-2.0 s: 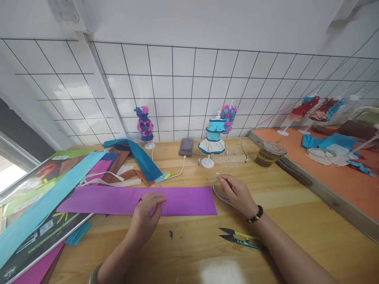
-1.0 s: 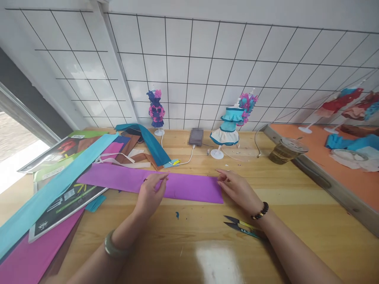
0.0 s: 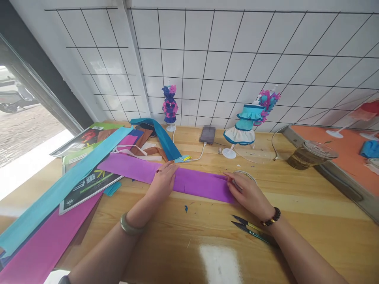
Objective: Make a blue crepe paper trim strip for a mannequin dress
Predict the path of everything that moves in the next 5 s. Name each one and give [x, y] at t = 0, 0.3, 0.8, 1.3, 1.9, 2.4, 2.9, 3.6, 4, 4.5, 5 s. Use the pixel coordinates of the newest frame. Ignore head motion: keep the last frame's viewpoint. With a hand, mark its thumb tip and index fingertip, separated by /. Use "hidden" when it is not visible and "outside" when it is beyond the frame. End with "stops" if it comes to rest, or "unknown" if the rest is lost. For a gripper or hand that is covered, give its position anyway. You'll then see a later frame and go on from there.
long light blue crepe paper strip: [75, 175] [75, 175] [75, 175] [75, 175] [85, 165] [81, 170] [57, 170] [106, 175] [144, 205] [164, 188] [164, 180]
left hand: [173, 175]/[180, 167] [171, 175]/[179, 165] [174, 177]/[179, 166] [165, 165]/[164, 155] [89, 161]/[78, 163] [86, 167]/[72, 167] [56, 156]/[49, 155] [87, 182]/[101, 170] [140, 196]/[143, 193] [161, 176]/[153, 176] [163, 171]/[161, 172]
right hand: [230, 184]/[222, 175] [231, 186]/[225, 175] [228, 186]/[221, 177] [222, 190]/[215, 186] [220, 190]/[215, 186] [221, 191]/[215, 187] [221, 192]/[215, 188] [224, 190]/[229, 164] [232, 199]/[226, 194] [239, 179]/[233, 175] [248, 192]/[249, 193]

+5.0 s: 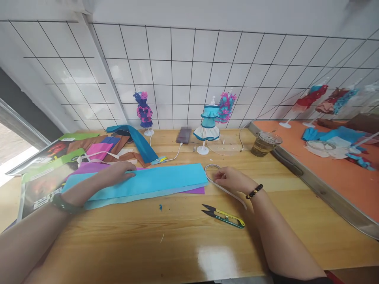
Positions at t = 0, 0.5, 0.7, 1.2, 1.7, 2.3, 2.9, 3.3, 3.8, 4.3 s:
long light blue crepe paper strip: [140, 184] [140, 182] [143, 180] [159, 173] [167, 169] [159, 170] stops
short blue crepe paper strip: [80, 202] [80, 202] [80, 202] [80, 202] [80, 202] [80, 202] [84, 200] [85, 192] [65, 194] [145, 176]
white double-sided tape roll: [214, 174] [225, 169] [224, 169] [229, 171] stops
left hand: [136, 174]/[136, 175] [136, 171]/[138, 173] [138, 167]/[140, 170] [142, 160]/[147, 162] [98, 169]/[105, 159] [75, 210]/[78, 204] [87, 200]/[89, 203] [81, 198]/[82, 201] [47, 181]/[52, 185] [134, 162]/[142, 163]
right hand: [217, 182]/[217, 183] [227, 176]/[227, 180] [222, 171]/[219, 166] [210, 169]/[205, 164] [214, 168]/[211, 164] [202, 175]/[200, 169] [199, 178]/[197, 175] [194, 186]/[194, 180] [193, 187]/[193, 182] [189, 192]/[185, 176]

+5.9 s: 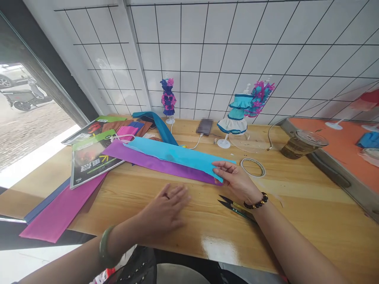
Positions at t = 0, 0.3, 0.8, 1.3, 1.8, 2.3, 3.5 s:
short blue crepe paper strip: [198, 167] [197, 167] [190, 178] [187, 192] [182, 191] [176, 192] [176, 192]
left hand: [182, 220]/[189, 196] [141, 183]/[139, 169] [182, 205]/[186, 183] [161, 197]/[165, 183] [184, 215]/[186, 193] [173, 209]/[170, 187] [171, 207]/[170, 187]
right hand: [214, 170]/[212, 166] [212, 171]/[210, 167] [208, 181]/[204, 176] [205, 191]/[197, 186] [177, 226]/[178, 198] [194, 226]/[203, 199] [175, 221]/[186, 196]

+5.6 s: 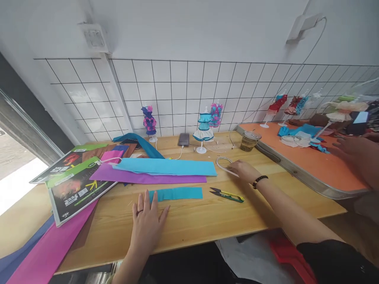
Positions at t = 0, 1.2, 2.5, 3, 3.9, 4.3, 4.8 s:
white double-sided tape roll: hidden [195, 175] [203, 194] [205, 199] [194, 217] [202, 200] [202, 191]
left hand: [165, 208]/[156, 194] [168, 204]/[170, 210] [159, 198]/[161, 202] [159, 197]/[162, 198] [159, 198]/[162, 199] [158, 196]/[162, 190] [154, 193]/[158, 195]

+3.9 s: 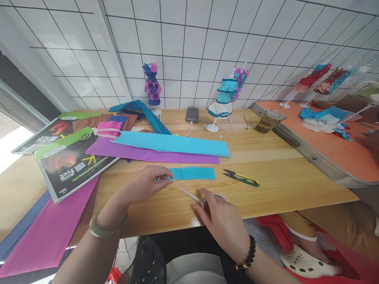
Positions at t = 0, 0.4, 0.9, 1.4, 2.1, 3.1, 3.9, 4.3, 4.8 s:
white double-sided tape roll: [213, 201] [225, 186] [232, 178] [227, 181] [244, 176] [273, 166] [254, 175] [246, 174] [237, 170]
left hand: [171, 179]/[173, 180] [170, 177]/[174, 171] [167, 175]/[172, 177] [165, 167]/[167, 164] [176, 179]/[172, 179] [176, 181]/[177, 168] [187, 198]/[190, 181] [184, 180]/[185, 177] [180, 180]/[181, 175]
right hand: [199, 205]/[202, 196] [219, 193]/[216, 183] [230, 188]/[234, 185] [220, 177]/[219, 180] [238, 174]/[235, 173] [276, 166]/[276, 160] [245, 176]/[240, 172] [239, 177]/[231, 173] [239, 175]/[235, 170]

